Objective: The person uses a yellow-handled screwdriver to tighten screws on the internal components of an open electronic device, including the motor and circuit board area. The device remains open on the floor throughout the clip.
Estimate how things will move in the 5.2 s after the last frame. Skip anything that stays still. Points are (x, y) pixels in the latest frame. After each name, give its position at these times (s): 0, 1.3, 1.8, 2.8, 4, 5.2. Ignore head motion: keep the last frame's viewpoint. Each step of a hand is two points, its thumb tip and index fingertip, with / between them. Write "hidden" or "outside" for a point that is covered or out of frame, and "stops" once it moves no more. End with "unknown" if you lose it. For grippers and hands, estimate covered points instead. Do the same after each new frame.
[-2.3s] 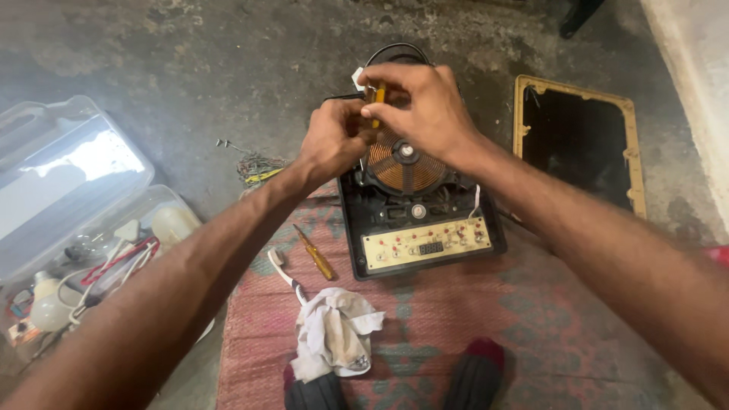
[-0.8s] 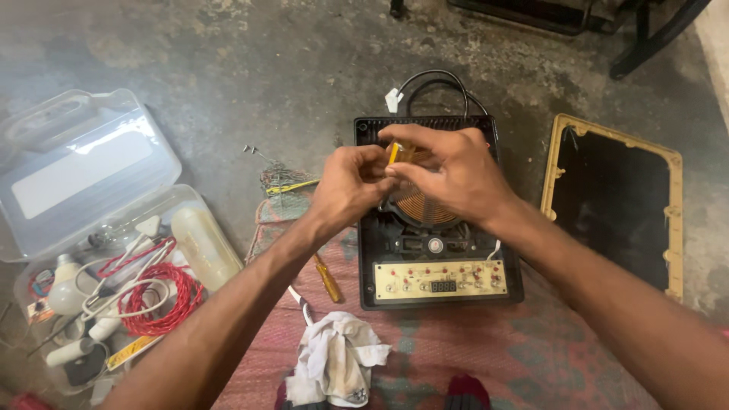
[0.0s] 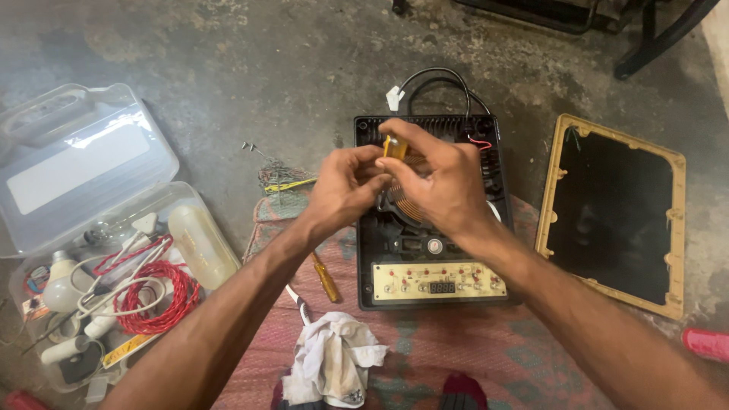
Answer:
left hand: (389, 176)/(402, 161) (394, 172)/(402, 159) (391, 169)/(388, 157) (388, 176)/(385, 167) (392, 168)/(390, 156) (394, 177)/(390, 164)

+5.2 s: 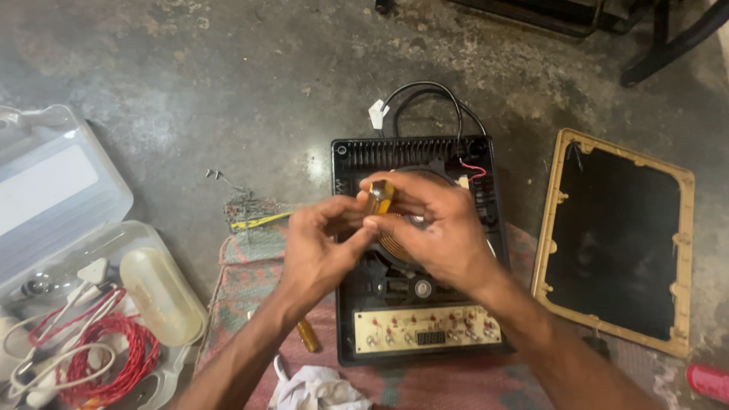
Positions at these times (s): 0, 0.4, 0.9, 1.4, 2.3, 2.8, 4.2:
large yellow-handled screwdriver: (378, 202) (386, 193) (387, 225) (381, 219) (382, 221) (379, 215) (378, 207)
left hand: (375, 223)/(372, 205) (377, 224)/(374, 207) (376, 243)/(393, 223) (377, 237)/(379, 221) (375, 238)/(374, 225) (373, 235)/(373, 218) (377, 229)/(380, 209)
right hand: (373, 221)/(370, 180) (373, 213)/(377, 169) (389, 244)/(373, 197) (377, 235)/(369, 195) (375, 239)/(371, 193) (372, 230)/(370, 186) (379, 231)/(366, 172)

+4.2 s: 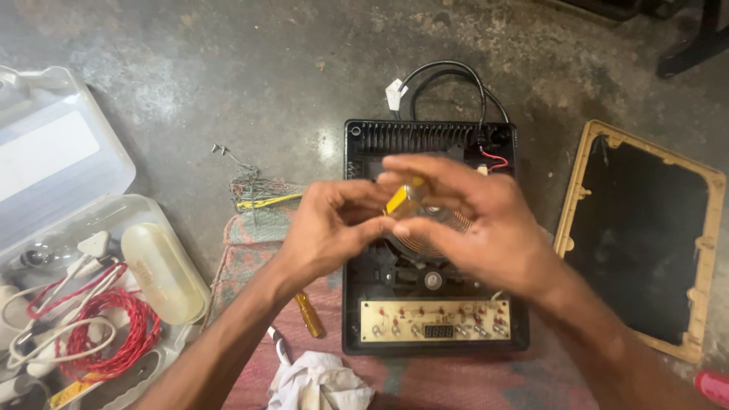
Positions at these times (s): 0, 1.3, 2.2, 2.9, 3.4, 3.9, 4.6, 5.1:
large yellow-handled screwdriver: (402, 200) (394, 201) (398, 193) (386, 201) (385, 212) (379, 207) (385, 207) (388, 207)
left hand: (399, 223)/(402, 202) (391, 223)/(395, 202) (394, 215)/(389, 191) (381, 223)/(390, 202) (382, 235)/(396, 213) (378, 225)/(384, 210) (379, 228)/(387, 213) (385, 229)/(392, 215)
right hand: (404, 227)/(394, 165) (387, 226)/(384, 192) (391, 213)/(392, 168) (382, 226)/(374, 176) (373, 236)/(360, 193) (370, 228)/(367, 190) (372, 227)/(372, 192) (379, 227)/(378, 187)

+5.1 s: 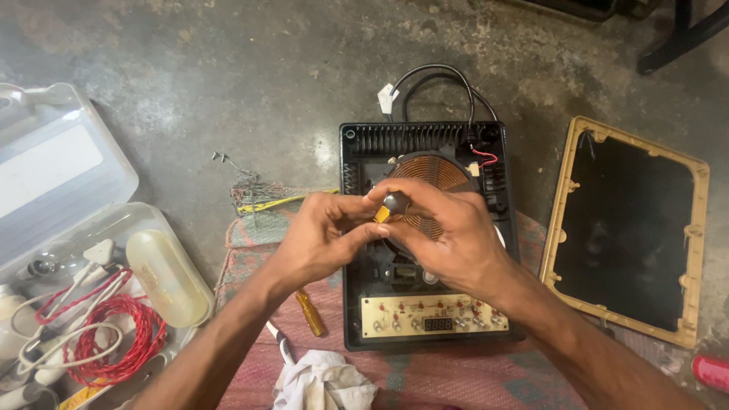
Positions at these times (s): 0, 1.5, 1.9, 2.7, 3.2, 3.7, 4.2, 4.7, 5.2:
large yellow-handled screwdriver: (387, 210) (388, 169) (398, 172) (388, 159) (390, 158) (395, 168) (397, 167) (398, 150) (393, 152)
left hand: (385, 231)/(392, 217) (397, 192)/(390, 162) (389, 188)/(400, 178) (388, 189)/(397, 175) (382, 191)/(395, 186) (389, 192)/(396, 191) (393, 200)/(398, 192) (392, 185)/(398, 182) (393, 185)/(405, 165)
right hand: (380, 229)/(377, 189) (392, 185)/(377, 149) (382, 182)/(394, 152) (382, 181)/(388, 138) (371, 176)/(395, 145) (382, 192)/(383, 163) (381, 197)/(406, 176) (371, 176)/(397, 152) (393, 174)/(392, 142)

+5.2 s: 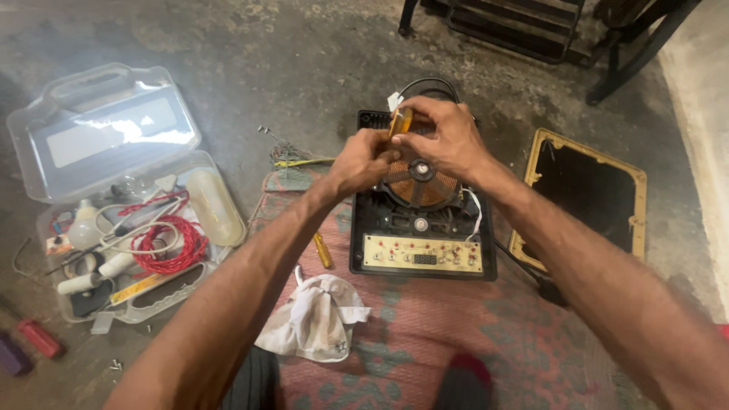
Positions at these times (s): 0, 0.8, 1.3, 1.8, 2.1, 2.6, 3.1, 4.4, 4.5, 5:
large yellow-handled screwdriver: (399, 126) (403, 128) (404, 127) (389, 130) (390, 130) (388, 127) (392, 132) (380, 141) (383, 139) (385, 137)
left hand: (398, 153)/(407, 142) (399, 155)/(403, 148) (399, 154)/(404, 147) (389, 154)/(392, 140) (394, 155)/(395, 142) (394, 155)/(395, 149) (393, 156)/(398, 146) (391, 157)/(388, 164) (389, 154)/(389, 161) (393, 157)/(395, 159)
right hand: (398, 138)/(398, 117) (401, 140)/(403, 114) (398, 139)/(401, 113) (386, 144)/(392, 119) (388, 140)/(384, 114) (384, 139)/(383, 111) (386, 145)/(384, 123) (383, 155)/(379, 122) (383, 151)/(379, 131) (386, 151)/(382, 130)

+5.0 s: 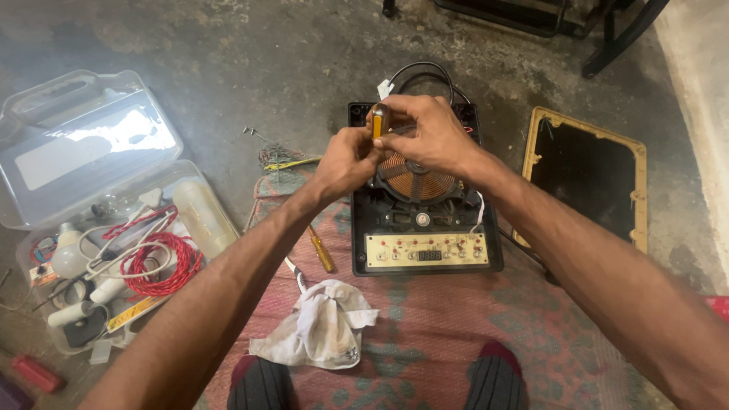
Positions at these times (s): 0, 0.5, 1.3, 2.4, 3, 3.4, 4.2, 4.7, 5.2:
large yellow-handled screwdriver: (378, 126) (380, 125) (381, 127) (377, 129) (377, 125) (376, 126) (381, 125) (389, 130) (394, 128)
right hand: (381, 141)/(375, 120) (374, 141)/(376, 121) (376, 142)/(375, 124) (373, 144)/(378, 131) (374, 142)/(377, 120) (373, 143)/(375, 130) (378, 130)/(373, 106) (398, 129)/(371, 111) (384, 130)/(366, 85)

